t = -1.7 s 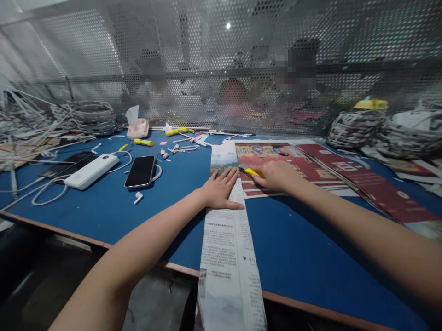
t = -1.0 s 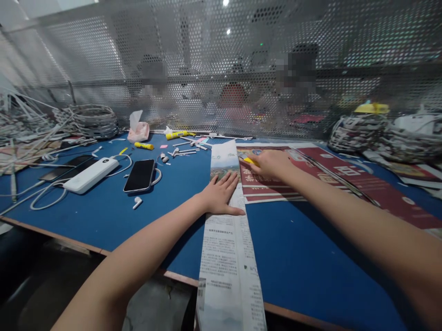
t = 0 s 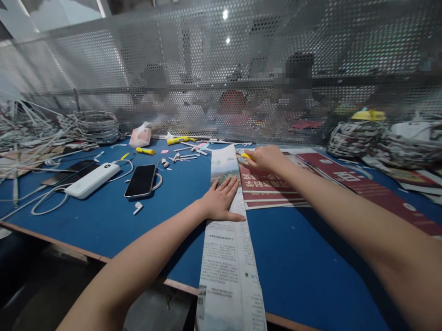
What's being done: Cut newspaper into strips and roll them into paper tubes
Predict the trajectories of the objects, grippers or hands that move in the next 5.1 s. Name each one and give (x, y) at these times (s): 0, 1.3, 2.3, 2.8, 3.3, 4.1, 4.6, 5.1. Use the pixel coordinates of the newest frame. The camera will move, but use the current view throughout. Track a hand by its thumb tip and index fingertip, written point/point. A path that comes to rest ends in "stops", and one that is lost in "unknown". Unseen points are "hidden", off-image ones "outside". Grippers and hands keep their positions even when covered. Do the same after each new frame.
yellow utility knife: (247, 156) (287, 172) stops
folded newspaper strip with red photo: (229, 237) (227, 231) (252, 220) (237, 234) (232, 227) (228, 227) (234, 218) (238, 209)
newspaper strips with group photo: hidden hidden hidden (264, 257) (255, 221) (271, 236) stops
right hand: (248, 159)/(248, 154) (240, 178)/(239, 166) unknown

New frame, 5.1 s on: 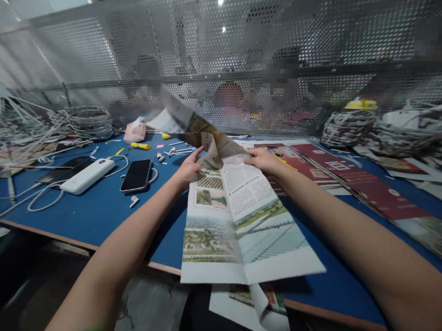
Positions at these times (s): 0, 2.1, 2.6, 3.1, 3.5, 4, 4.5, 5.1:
yellow utility knife: (285, 163) (285, 163) (294, 170) (278, 156) (271, 163) (287, 199) (297, 229) (294, 235)
folded newspaper strip with red photo: (231, 198) (245, 207) (207, 192) (214, 189) (215, 186) stops
left hand: (202, 169)/(208, 148) (228, 176)/(224, 176) (200, 165)/(196, 163) (203, 178)/(201, 168) (264, 259)/(252, 204) (249, 230)/(244, 197) (239, 238)/(244, 195) (235, 223)/(244, 221)

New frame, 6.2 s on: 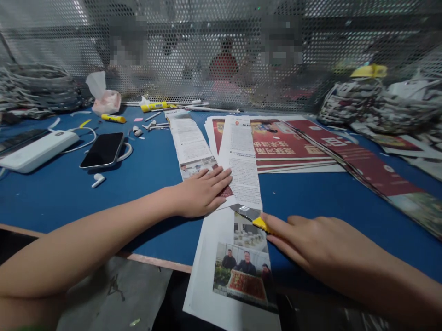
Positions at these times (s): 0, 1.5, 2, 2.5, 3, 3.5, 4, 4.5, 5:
yellow utility knife: (262, 223) (257, 212) (261, 210) (263, 205) (257, 199) (254, 192) (250, 184) (245, 176) (248, 178)
left hand: (228, 199)/(232, 178) (229, 202)/(221, 169) (229, 202)/(222, 171) (229, 204)/(216, 163) unknown
right hand: (268, 236)/(265, 228) (265, 222)/(261, 216) (272, 215)/(265, 211) (271, 211)/(264, 208) (265, 205)/(259, 200) (262, 196)/(255, 192) (257, 188)/(251, 184) (251, 181)/(246, 177) (256, 181)/(250, 177)

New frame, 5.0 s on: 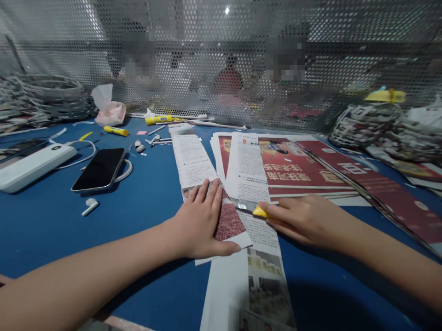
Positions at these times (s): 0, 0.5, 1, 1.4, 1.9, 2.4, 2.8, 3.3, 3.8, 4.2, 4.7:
yellow utility knife: (260, 211) (263, 215) (280, 265) (282, 283) (280, 277) (273, 270) (268, 258) (265, 249) (263, 244) (269, 245) (260, 235)
folded newspaper strip with red photo: (199, 177) (201, 183) (209, 219) (205, 210) (209, 224) stops
left hand: (241, 249)/(223, 187) (238, 236)/(231, 213) (257, 320)/(244, 316) (249, 264)/(231, 222) (250, 275)/(224, 208) unknown
right hand: (270, 219)/(262, 210) (272, 223)/(265, 214) (288, 275)/(290, 273) (290, 292)/(294, 293) (290, 283)/(293, 285) (286, 272)/(288, 276) (275, 263)/(275, 260) (271, 253)/(266, 245) (269, 250)/(265, 242) (272, 247)/(270, 242) (265, 241)/(264, 232)

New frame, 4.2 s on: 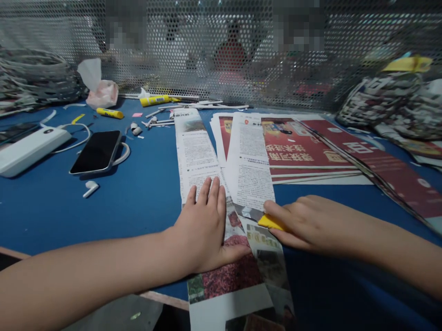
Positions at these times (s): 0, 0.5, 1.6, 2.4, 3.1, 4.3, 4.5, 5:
yellow utility knife: (270, 222) (261, 213) (248, 183) (237, 159) (238, 154) (279, 209) (267, 206) (245, 193)
folded newspaper strip with red photo: (211, 204) (211, 204) (211, 204) (211, 204) (211, 204) (206, 249) (209, 235) (201, 230)
right hand: (273, 224)/(270, 220) (266, 219)/(265, 211) (251, 187)/(250, 179) (238, 164)/(238, 154) (238, 159)/(239, 150) (255, 202)/(248, 193) (253, 206)/(249, 195) (243, 195)/(239, 187)

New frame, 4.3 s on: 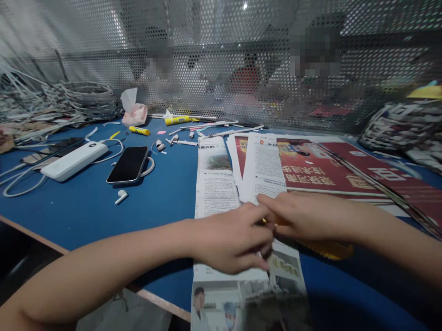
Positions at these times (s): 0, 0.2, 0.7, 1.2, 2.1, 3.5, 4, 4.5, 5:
yellow utility knife: (297, 235) (284, 231) (261, 215) (257, 208) (252, 205) (244, 190) (239, 182) (237, 176) (234, 169)
folded newspaper strip with red photo: (222, 268) (225, 254) (217, 248) stops
left hand: (267, 255)/(263, 247) (242, 212)/(243, 193) (239, 214)/(232, 180) (235, 216)/(226, 177) (234, 219)/(225, 177) (234, 219)/(222, 175) stops
right hand: (272, 225)/(264, 215) (269, 229)/(265, 217) (259, 216)/(255, 207) (256, 213)/(254, 205) (254, 208)/(254, 201) (246, 191)/(247, 185) (240, 184)/(241, 176) (236, 179)/(239, 171) (234, 172)/(236, 166)

